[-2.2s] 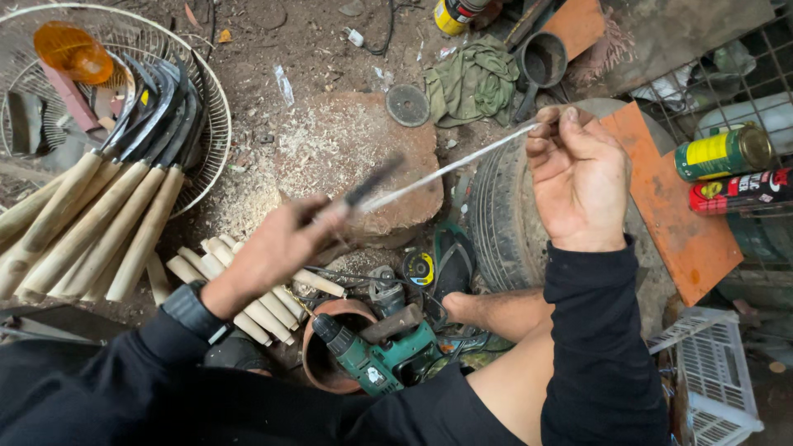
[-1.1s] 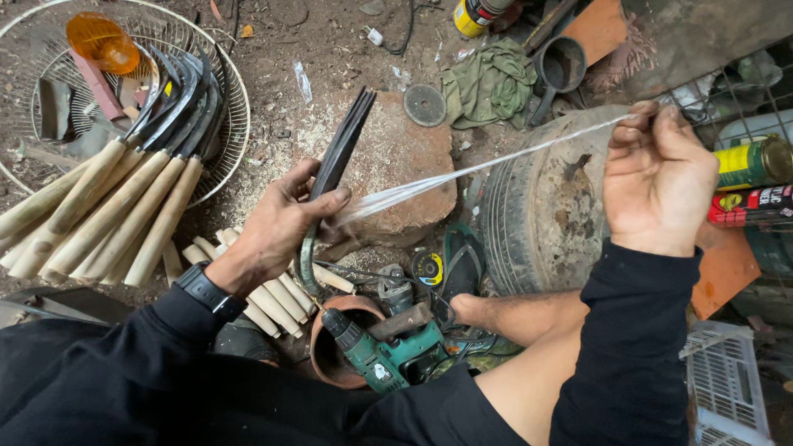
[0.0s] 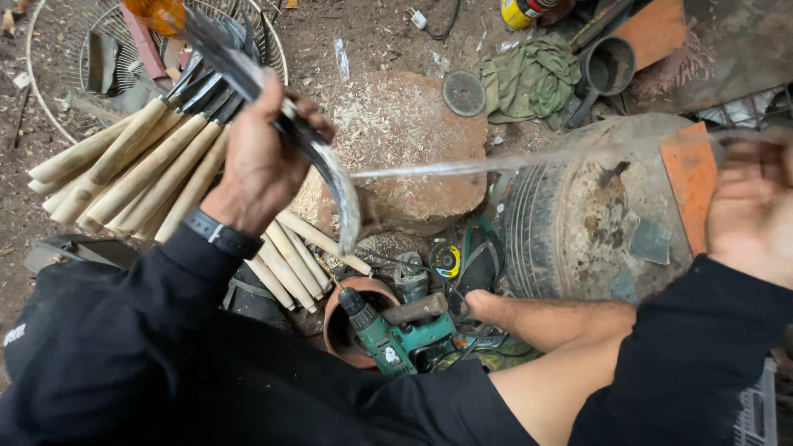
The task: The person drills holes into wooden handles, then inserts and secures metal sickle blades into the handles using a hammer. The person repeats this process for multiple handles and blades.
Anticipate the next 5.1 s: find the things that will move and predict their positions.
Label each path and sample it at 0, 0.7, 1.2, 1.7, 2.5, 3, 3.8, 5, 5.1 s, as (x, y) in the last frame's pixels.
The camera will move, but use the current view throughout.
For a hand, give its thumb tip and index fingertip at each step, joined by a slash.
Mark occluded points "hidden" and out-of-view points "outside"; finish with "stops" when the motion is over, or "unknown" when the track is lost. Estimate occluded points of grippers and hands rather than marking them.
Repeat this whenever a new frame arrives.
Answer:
bundle of dark sickle blades: (291, 124) (323, 124) (295, 126) (333, 144) (287, 126) (293, 127) (297, 133) (463, 178) (533, 170)
clear plastic wrapping strip: (508, 162) (383, 191) (465, 154) (380, 194) (467, 172) (497, 156) hidden hidden hidden
left hand: (265, 69)/(283, 97) (312, 88)/(315, 92) (299, 89)/(292, 88) (354, 117)/(336, 114) (289, 83)/(278, 82) (287, 84)/(281, 82) (307, 94)/(301, 85) (427, 217)/(437, 160) (429, 209)/(431, 156)
right hand: (786, 147)/(779, 152) (381, 217)/(366, 222) (476, 153)/(490, 133) (391, 201)/(401, 197) (508, 150)/(512, 152) (431, 208)/(447, 153) (461, 166)/(461, 172) (477, 222)/(490, 214) (527, 217)/(541, 216)

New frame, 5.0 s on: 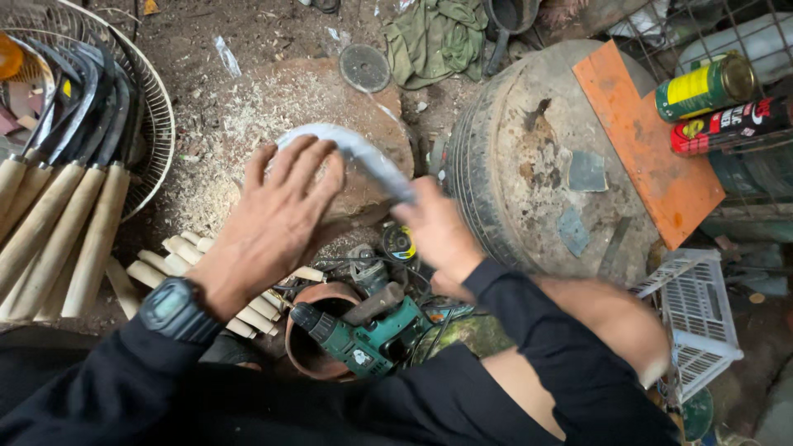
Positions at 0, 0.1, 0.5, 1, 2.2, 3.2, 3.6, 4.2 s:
bundle of dark sickle blades: (378, 167) (446, 141) (542, 161) (540, 154) (516, 159) stops
left hand: (340, 223)/(330, 163) (337, 215)/(322, 160) (326, 224)/(318, 186) (327, 223)/(323, 194) (315, 214)/(316, 212) (231, 233)/(231, 240) (233, 249)/(236, 253) (244, 248)/(244, 256)
right hand: (404, 208)/(416, 197) (455, 189)/(468, 183) (532, 188)/(535, 193) (534, 183)/(553, 179) (454, 315)/(441, 312) (360, 266)/(351, 254) (362, 311)/(356, 298) (386, 322)/(379, 316)

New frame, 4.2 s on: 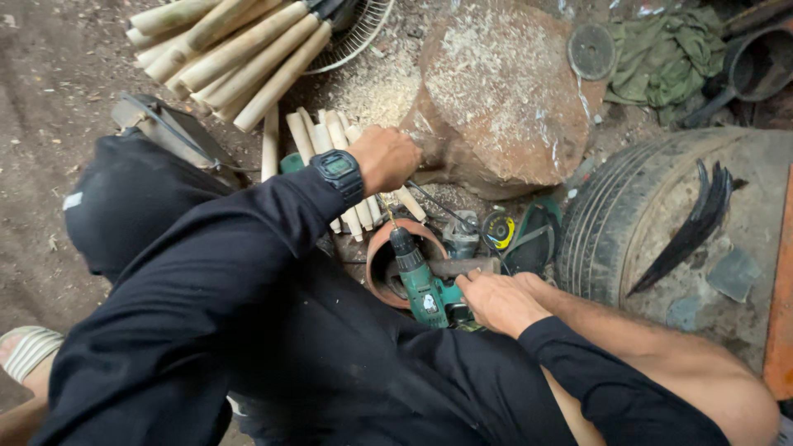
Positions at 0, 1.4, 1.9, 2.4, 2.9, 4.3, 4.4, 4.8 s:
left hand: (401, 161)/(395, 168) (420, 176)/(430, 173) (428, 187)/(430, 181) (450, 218)/(450, 211) (431, 180)/(416, 181) (338, 108)/(328, 103) (326, 111)/(309, 105) (410, 171)/(407, 152)
right hand: (472, 300)/(468, 291) (484, 298)/(476, 282) (475, 289)/(470, 276) (475, 286)/(462, 265) (479, 297)/(468, 280) (470, 307)/(464, 295) (470, 306)/(465, 294) (505, 278)/(503, 268)

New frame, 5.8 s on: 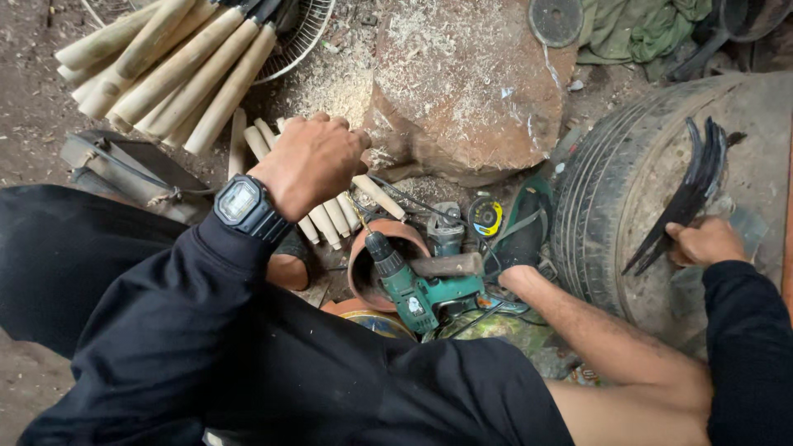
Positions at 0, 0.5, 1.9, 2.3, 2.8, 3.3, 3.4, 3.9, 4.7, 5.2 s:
bundle of dark sickle blades: (688, 198) (693, 196) (703, 205) stops
single curved sickle blade: hidden hidden (606, 84) (541, 103) (531, 119) (524, 120) (524, 120) (524, 120) (524, 120) (525, 131)
pale wooden handle: (372, 191) (372, 191) (372, 191) (372, 191) (372, 191) (359, 130) (382, 129) (417, 66) (341, 47) (377, 68)
left hand: (367, 170)/(343, 161) (363, 166)/(348, 160) (466, 187)/(471, 177) (351, 165)/(361, 160) (353, 172)/(364, 151) (338, 111)/(350, 99) (346, 107)/(370, 91) (423, 80)/(418, 41) (322, 9)/(357, 23) (379, 16)/outside
right hand: (670, 228)/(687, 250) (691, 218)/(692, 237) (538, 140)/(537, 138) (522, 150)/(523, 154) (519, 159)/(520, 164) (440, 250)/(444, 210) (431, 211)/(450, 157) (424, 207)/(417, 189) (459, 308)/(438, 271) (512, 157)/(528, 161)

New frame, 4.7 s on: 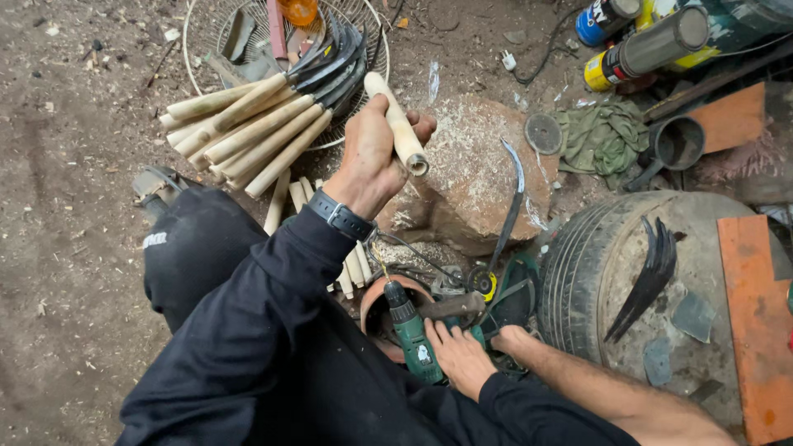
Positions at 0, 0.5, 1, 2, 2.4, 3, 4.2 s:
single curved sickle blade: (517, 201) (518, 205) (586, 159) outside outside (735, 147) (697, 100)
pale wooden handle: (396, 124) (433, 141) (456, 152) (476, 211) (475, 212) (484, 221) (539, 163)
left hand: (380, 97)/(401, 110) (432, 108)/(413, 92) (434, 139)/(457, 123) (498, 232)/(482, 220) (498, 231)/(488, 215) (505, 237)/(491, 219) (547, 180)/(560, 152)
right hand: (449, 362)/(432, 324) (502, 228)/(514, 233) (550, 193)/(554, 189) (662, 185)/(676, 177) (639, 188)/(648, 183) (587, 186)/(594, 179) (582, 141)/(587, 134)

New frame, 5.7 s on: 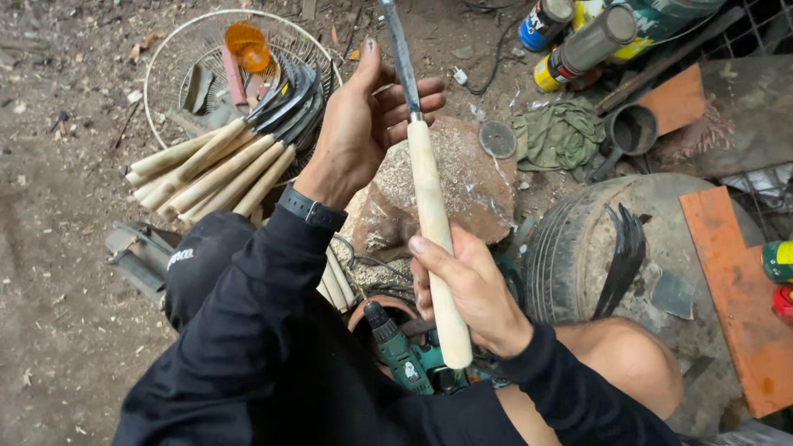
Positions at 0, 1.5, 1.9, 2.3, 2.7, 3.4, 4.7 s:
single curved sickle blade: (401, 56) (470, 186) (387, 319) (448, 198) (495, 105) (511, 109) (444, 45)
pale wooden handle: (436, 242) hidden (469, 231) (453, 242) (441, 250) (438, 249) (456, 258)
left hand: (366, 44)/(406, 72) (489, 237)/(502, 222) (468, 262)/(477, 251) (478, 240)/(484, 231) (481, 191)/(479, 183) (496, 186)/(488, 175) (421, 31)/(444, 72)
right hand: (417, 241)/(416, 248) (431, 220)/(437, 199) (443, 220)/(440, 206) (435, 224)/(433, 207) (424, 216)/(427, 232) (428, 214)/(431, 217) (426, 197)/(427, 190)

